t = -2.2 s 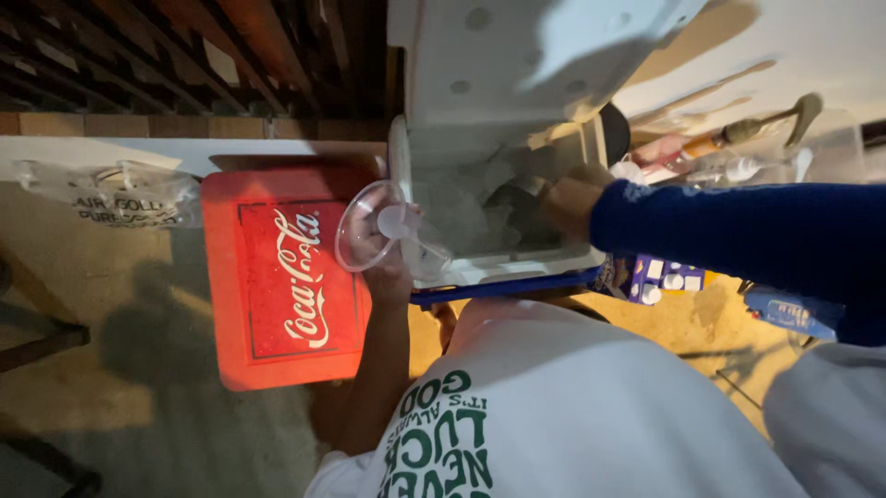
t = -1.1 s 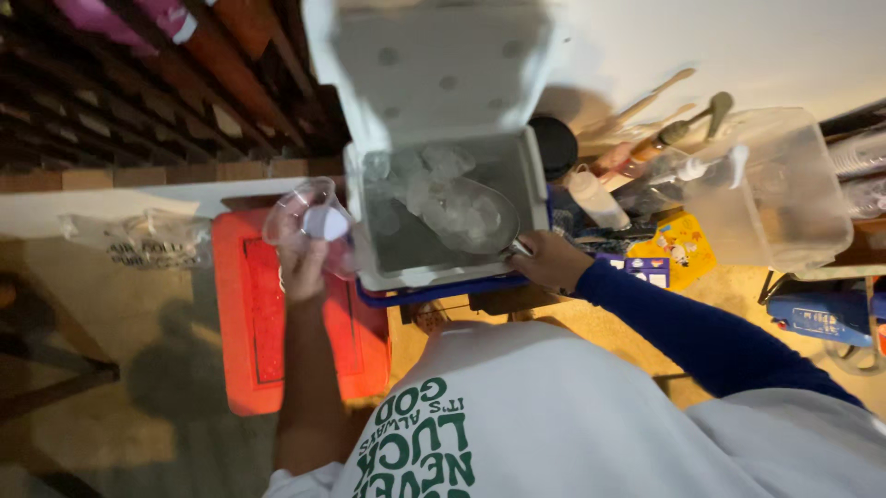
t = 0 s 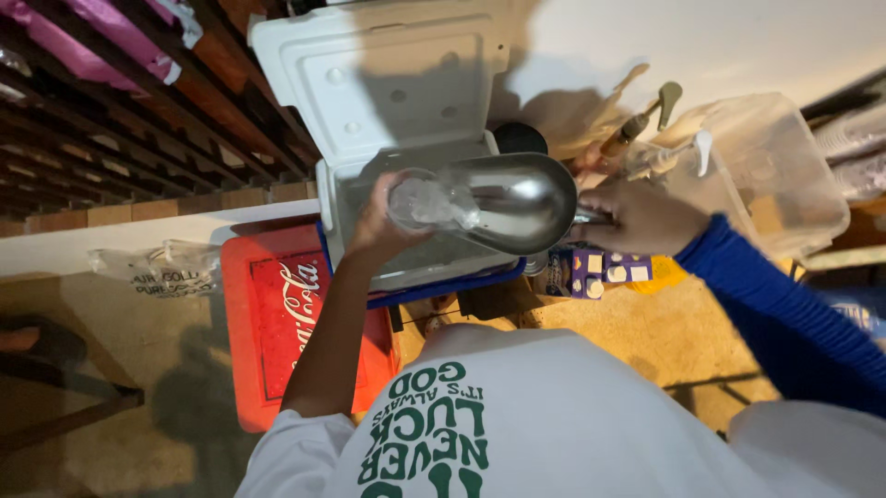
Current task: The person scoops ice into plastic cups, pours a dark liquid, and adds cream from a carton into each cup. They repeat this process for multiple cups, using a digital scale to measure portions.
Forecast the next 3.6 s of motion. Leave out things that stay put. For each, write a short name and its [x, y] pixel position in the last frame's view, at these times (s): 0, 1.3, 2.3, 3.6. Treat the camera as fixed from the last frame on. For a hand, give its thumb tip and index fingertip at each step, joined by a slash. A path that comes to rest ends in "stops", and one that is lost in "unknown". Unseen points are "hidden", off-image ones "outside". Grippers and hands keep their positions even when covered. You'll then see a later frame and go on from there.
clear plastic cup for ice: [419, 203] [464, 182] [528, 261] outside
metal ice scoop: [509, 202] [713, 163] [857, 166] hidden
left hand: [436, 232]/[408, 173] [466, 211]/[424, 155] [471, 275]/[426, 259] outside
right hand: [578, 234]/[576, 216] [754, 241]/[750, 233] [859, 224]/[863, 218] unknown

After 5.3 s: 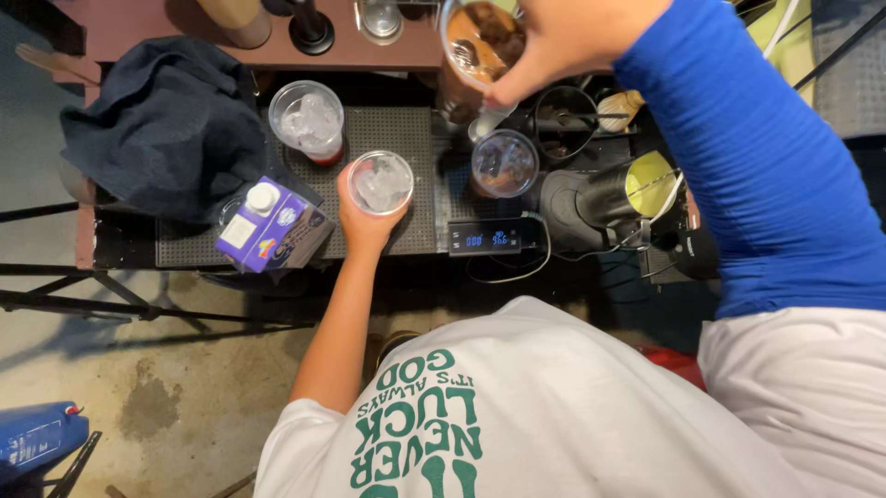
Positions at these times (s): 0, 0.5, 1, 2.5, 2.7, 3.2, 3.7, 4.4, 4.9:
cup of darker iced coffee: hidden [626, 144] [545, 170] [502, 166] stops
cup of lighter iced coffee: [503, 163] [509, 169] [476, 131] [403, 108] stops
blue and purple milk carton: [273, 230] [273, 230] [273, 230] [261, 266] [254, 338] [309, 385] [393, 357] [442, 241] [443, 211]
white carton screw cap: [262, 198] [262, 198] [262, 198] [262, 226] [257, 297] [327, 365] [433, 351] [543, 268] [537, 266]
left hand: [409, 199]/[358, 162] [510, 241]/[487, 163] [477, 176]/[466, 99] [270, 283]/[233, 267] [239, 360]/[210, 341] [290, 419]/[272, 395] [383, 371]/[375, 343] [447, 244]/[426, 217] [474, 207]/[443, 170]

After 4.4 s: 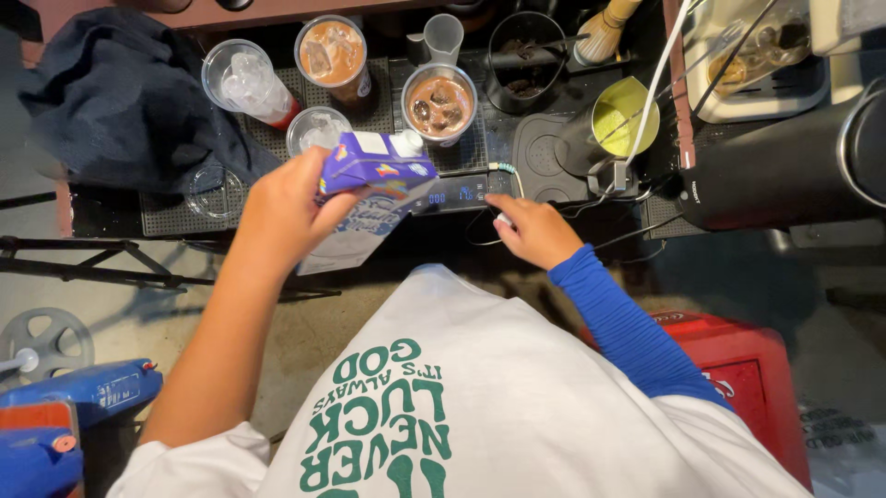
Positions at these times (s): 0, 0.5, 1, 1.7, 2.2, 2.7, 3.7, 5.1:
blue and purple milk carton: [367, 194] [359, 155] [348, 135] [322, 118] [341, 92] [308, 60] outside outside
white carton screw cap: [504, 221] [501, 220] [502, 217] [507, 216] [516, 216] [516, 203] hidden hidden
left hand: [362, 195]/[333, 167] [377, 151]/[335, 111] [384, 123]/[342, 80] [382, 107]/[340, 56] [397, 90]/[368, 43] [399, 116]/[390, 69] [450, 49]/[463, 27] [326, 51]/[380, 38]
right hand: [496, 224]/[487, 194] [494, 225]/[485, 189] [493, 225]/[485, 189] [499, 225]/[494, 186] [507, 225]/[504, 186] [510, 214]/[504, 190] [453, 107]/[462, 53] [468, 85]/[493, 65]

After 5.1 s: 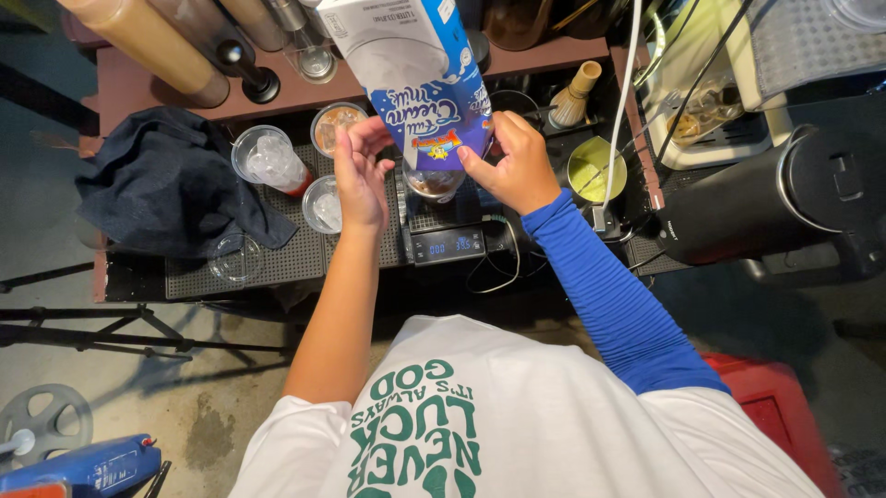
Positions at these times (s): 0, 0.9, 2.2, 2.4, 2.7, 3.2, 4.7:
blue and purple milk carton: [413, 76] [416, 76] [424, 77] [423, 85] [425, 78] [433, 83] [326, 121]
left hand: [340, 133]/[383, 120] [347, 128]/[383, 115] [333, 137]/[375, 125] [330, 138]/[373, 125] [318, 140]/[362, 127] [329, 137]/[366, 126] [301, 136]/[331, 108]
right hand: [459, 151]/[479, 135] [457, 142]/[471, 123] [464, 158]/[482, 139] [459, 160]/[476, 142] [463, 157]/[485, 146] [462, 153]/[479, 140] [515, 142]/[503, 136]

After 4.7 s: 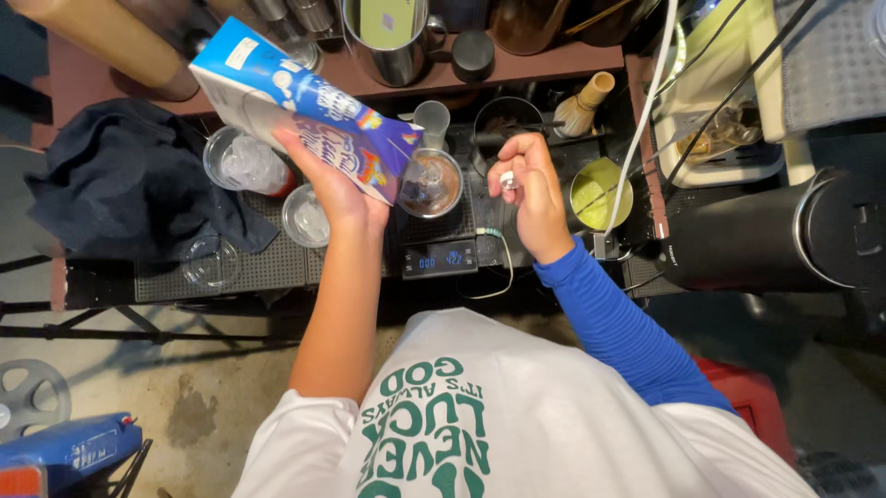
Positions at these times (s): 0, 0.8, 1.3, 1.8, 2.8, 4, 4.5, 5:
blue and purple milk carton: [307, 113] [130, 298] outside outside outside outside outside outside
white carton screw cap: [508, 180] [149, 324] hidden hidden hidden hidden hidden hidden
left hand: [278, 133]/[314, 97] [101, 345]/[114, 264] outside outside outside outside outside outside
right hand: [519, 154]/[506, 145] [182, 321]/[145, 326] outside outside outside outside outside outside

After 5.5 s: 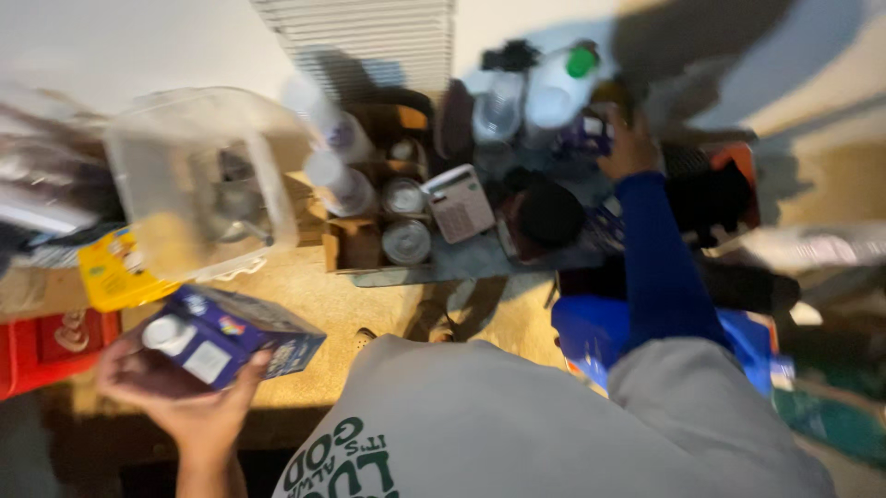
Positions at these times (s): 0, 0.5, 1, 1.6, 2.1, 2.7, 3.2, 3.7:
blue and purple milk carton: [228, 343] [95, 468] outside outside outside outside outside outside
left hand: [258, 350]/[130, 347] [192, 445]/[44, 443] outside outside outside outside outside outside
right hand: [597, 158]/[611, 104] [223, 436]/[94, 374] outside outside outside outside outside outside

